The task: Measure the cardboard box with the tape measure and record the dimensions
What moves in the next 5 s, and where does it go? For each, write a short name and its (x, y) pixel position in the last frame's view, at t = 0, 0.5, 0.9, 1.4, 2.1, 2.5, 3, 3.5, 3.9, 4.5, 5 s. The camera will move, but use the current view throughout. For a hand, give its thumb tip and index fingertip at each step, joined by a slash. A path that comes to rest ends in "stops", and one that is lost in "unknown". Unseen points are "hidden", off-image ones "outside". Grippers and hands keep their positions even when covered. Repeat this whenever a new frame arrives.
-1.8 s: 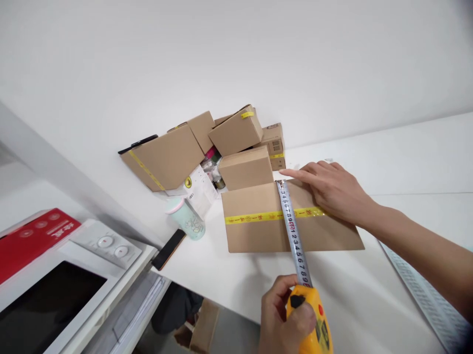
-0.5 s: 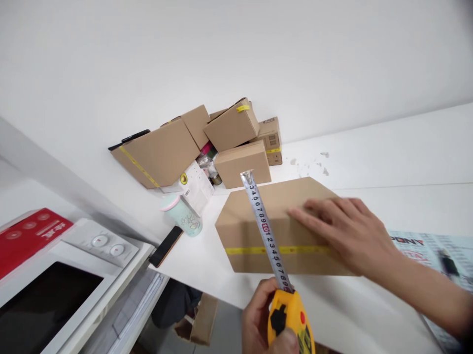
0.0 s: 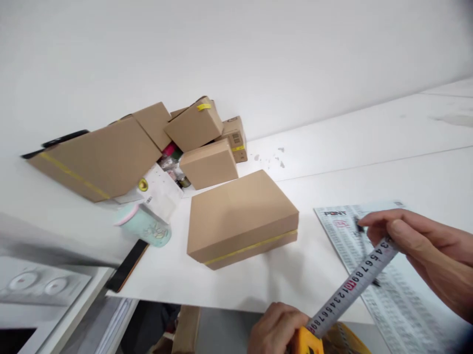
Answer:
yellow tape measure: (276, 314) (302, 318) (226, 199) (221, 202) stops
black and clear pen: (366, 251) (366, 251) (373, 254) outside outside outside outside outside outside stops

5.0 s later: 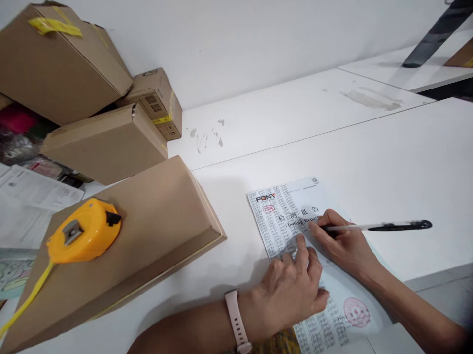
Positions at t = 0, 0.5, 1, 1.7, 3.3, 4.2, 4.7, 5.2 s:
yellow tape measure: (84, 231) (84, 231) (84, 231) (84, 231) (85, 304) outside outside outside
black and clear pen: (370, 227) (371, 226) (371, 226) (371, 225) (287, 271) stops
left hand: (326, 285)/(310, 248) (326, 286)/(310, 249) (328, 287)/(310, 249) (326, 286)/(311, 249) outside/(82, 241) outside outside/(16, 254) outside
right hand: (309, 223)/(320, 234) (308, 222)/(320, 234) (311, 223)/(321, 234) (311, 222)/(321, 232) (259, 254)/(246, 239) (184, 182)/(196, 197) (176, 188)/(193, 200) (163, 182)/(188, 196)

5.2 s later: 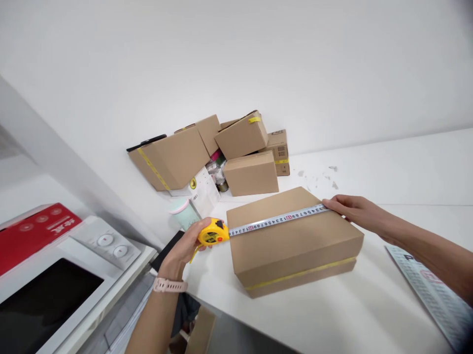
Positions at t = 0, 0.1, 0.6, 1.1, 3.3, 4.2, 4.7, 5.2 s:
yellow tape measure: (214, 232) (214, 234) (215, 245) (211, 240) hidden (318, 328) (328, 331) (345, 337)
flat cardboard box with yellow tape stripe: (293, 241) (293, 241) (293, 241) (293, 241) (293, 241) (305, 225) (305, 216) (302, 212)
left hand: (214, 218)/(222, 225) (214, 220)/(224, 226) (215, 230)/(227, 232) (213, 228)/(226, 228) unknown
right hand: (321, 199)/(329, 216) (317, 196)/(327, 212) (310, 194)/(325, 210) (320, 202)/(333, 222) (359, 202)/(338, 206) (331, 182)/(329, 193) (327, 176)/(301, 169) (331, 181)/(300, 175)

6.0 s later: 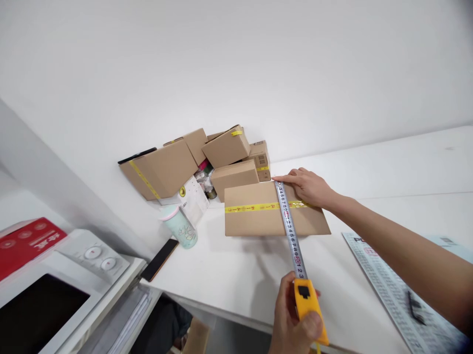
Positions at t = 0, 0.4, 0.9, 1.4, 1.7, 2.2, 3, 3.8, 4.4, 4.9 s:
yellow tape measure: (310, 310) (307, 317) (329, 336) outside (388, 352) (371, 275) (352, 254) stops
flat cardboard box with yellow tape stripe: (275, 209) (274, 210) (271, 232) (270, 225) stops
black and clear pen: (414, 307) (414, 307) (414, 307) (414, 307) (414, 307) (417, 249) outside outside outside outside
left hand: (316, 319)/(304, 279) (312, 329)/(301, 282) unknown
right hand: (294, 183)/(272, 179) (294, 181)/(274, 175) (325, 236)/(300, 224) (433, 282)/(426, 306) (411, 293)/(408, 301) (434, 263)/(437, 276) (444, 271)/(446, 277) (446, 282)/(469, 302) stops

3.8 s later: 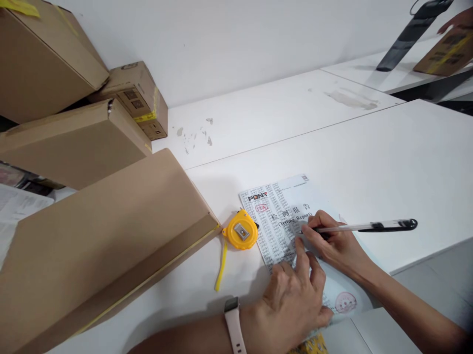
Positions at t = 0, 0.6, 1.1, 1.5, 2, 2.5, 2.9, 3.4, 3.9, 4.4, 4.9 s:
black and clear pen: (359, 228) (358, 227) (358, 225) (362, 225) (360, 224) (362, 226) (362, 224) (363, 223) (365, 223) (366, 221) (319, 238)
left hand: (329, 303)/(308, 254) (330, 303)/(308, 254) (330, 305)/(308, 254) (330, 304)/(308, 253) (330, 303)/(308, 253) (330, 304)/(308, 253) (331, 305)/(308, 254) (330, 304)/(308, 254) (330, 306)/(308, 254) (330, 306)/(308, 254) (288, 257)/(281, 232)
right hand: (302, 226)/(311, 237) (301, 225)/(312, 236) (301, 224)/(312, 236) (303, 223)/(313, 234) (304, 223)/(315, 235) (305, 223)/(315, 233) (305, 223)/(315, 234) (305, 222)/(316, 233) (306, 221)/(318, 232) (307, 221)/(320, 233) (310, 216)/(296, 207)

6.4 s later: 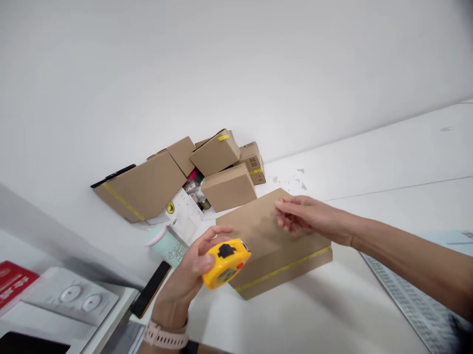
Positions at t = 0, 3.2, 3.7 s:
yellow tape measure: (225, 263) (328, 309) (216, 342)
left hand: (218, 255)/(233, 231) (328, 311)/(315, 273) outside/(205, 301)
right hand: (270, 202)/(282, 220) (249, 203)/(264, 202) (296, 190)/(294, 200)

